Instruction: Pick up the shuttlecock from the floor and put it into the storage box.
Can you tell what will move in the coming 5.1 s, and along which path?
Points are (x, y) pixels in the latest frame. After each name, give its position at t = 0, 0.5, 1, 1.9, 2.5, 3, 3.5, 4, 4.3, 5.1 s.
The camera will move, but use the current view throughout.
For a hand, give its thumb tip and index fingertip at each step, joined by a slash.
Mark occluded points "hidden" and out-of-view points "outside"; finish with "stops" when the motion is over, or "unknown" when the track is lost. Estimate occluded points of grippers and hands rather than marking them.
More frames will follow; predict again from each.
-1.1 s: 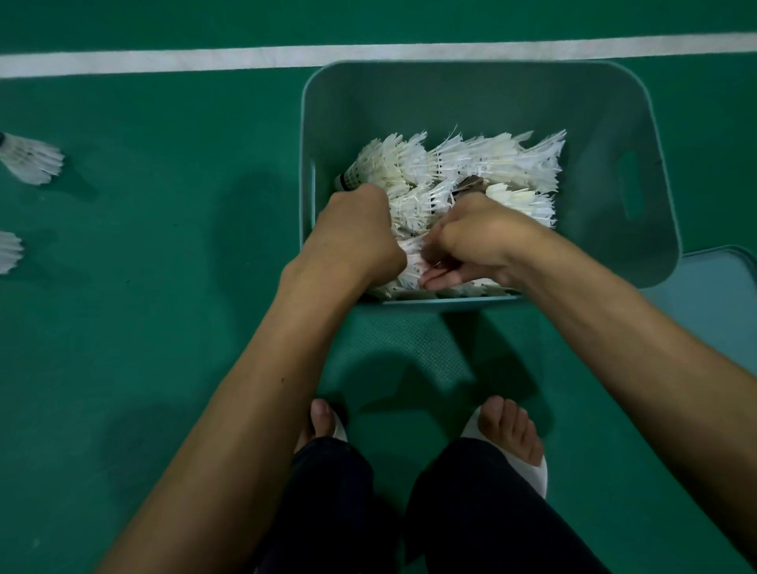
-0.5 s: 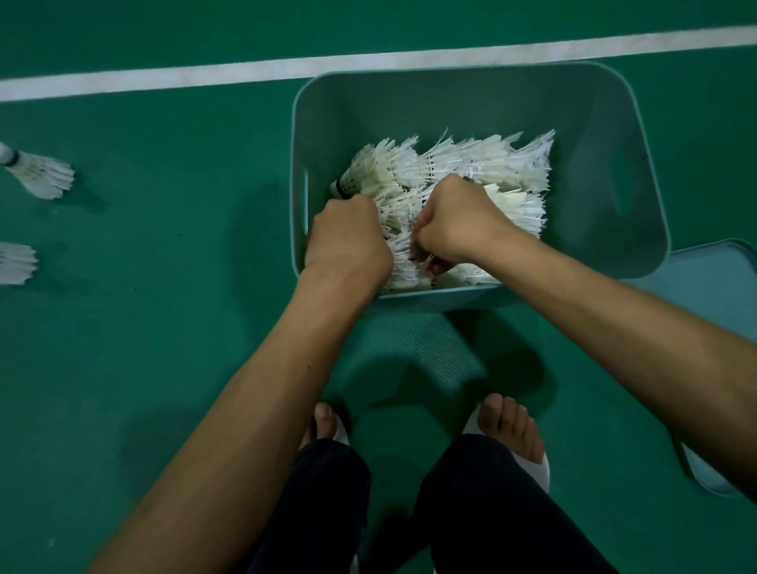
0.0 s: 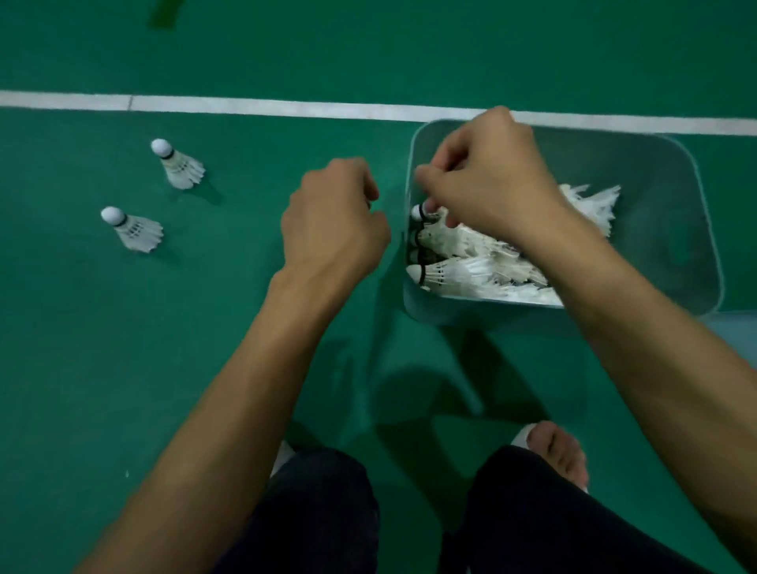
white feather shuttlecock: (179, 166) (179, 166) (188, 191) (601, 148) (599, 231) (632, 219) (626, 243) (557, 281) (525, 286) (510, 274)
white feather shuttlecock: (134, 230) (134, 230) (209, 231) (552, 249) (547, 271) (535, 251) (518, 285) (487, 283) (467, 281) (488, 272)
left hand: (372, 210)/(377, 191) (155, 241)/(107, 240) (169, 209)/(183, 245) (558, 241)/(557, 227) (546, 268)/(550, 253) (538, 275)/(557, 232) (506, 280)/(547, 262) (513, 284)/(555, 260) (463, 258)/(492, 243) (460, 276)/(474, 254)
right hand: (432, 172)/(435, 198) (209, 214)/(215, 208) (189, 183)/(184, 181) (592, 158)/(653, 163) (585, 246)/(602, 228) (603, 221)/(627, 231) (622, 222)/(632, 243) (556, 250)/(573, 267) (538, 257)/(546, 256) (519, 280)/(521, 282)

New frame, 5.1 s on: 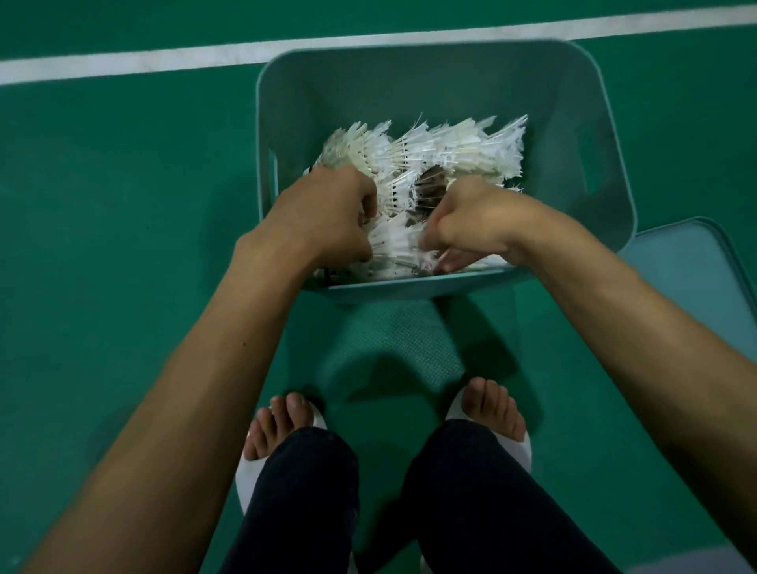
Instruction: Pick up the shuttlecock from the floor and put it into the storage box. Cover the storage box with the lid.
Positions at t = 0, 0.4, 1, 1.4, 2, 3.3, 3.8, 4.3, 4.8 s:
white feather shuttlecock: (405, 244) (444, 249) (444, 249) (444, 249) (444, 249) (444, 249) (444, 249) (444, 249) hidden
white feather shuttlecock: (378, 246) (417, 255) (417, 255) (417, 255) (417, 255) (417, 255) (417, 255) (417, 255) hidden
teal plastic box lid: (695, 302) (695, 302) (695, 302) (695, 302) (695, 302) (730, 345) outside outside (455, 175)
left hand: (359, 250)/(372, 220) (435, 192)/(450, 181) (448, 182)/(472, 160) (501, 159)/(485, 122) (494, 154)/(471, 126) (626, 333)/(664, 317) (602, 354)/(635, 358) (642, 242)/(644, 234) (284, 158)/(230, 114)
right hand: (426, 243)/(430, 245) (505, 208)/(510, 204) (544, 156)/(554, 163) (521, 139)/(524, 138) (495, 152)/(489, 150) (628, 360)/(634, 355) outside/(756, 423) outside (637, 160)/(622, 176)

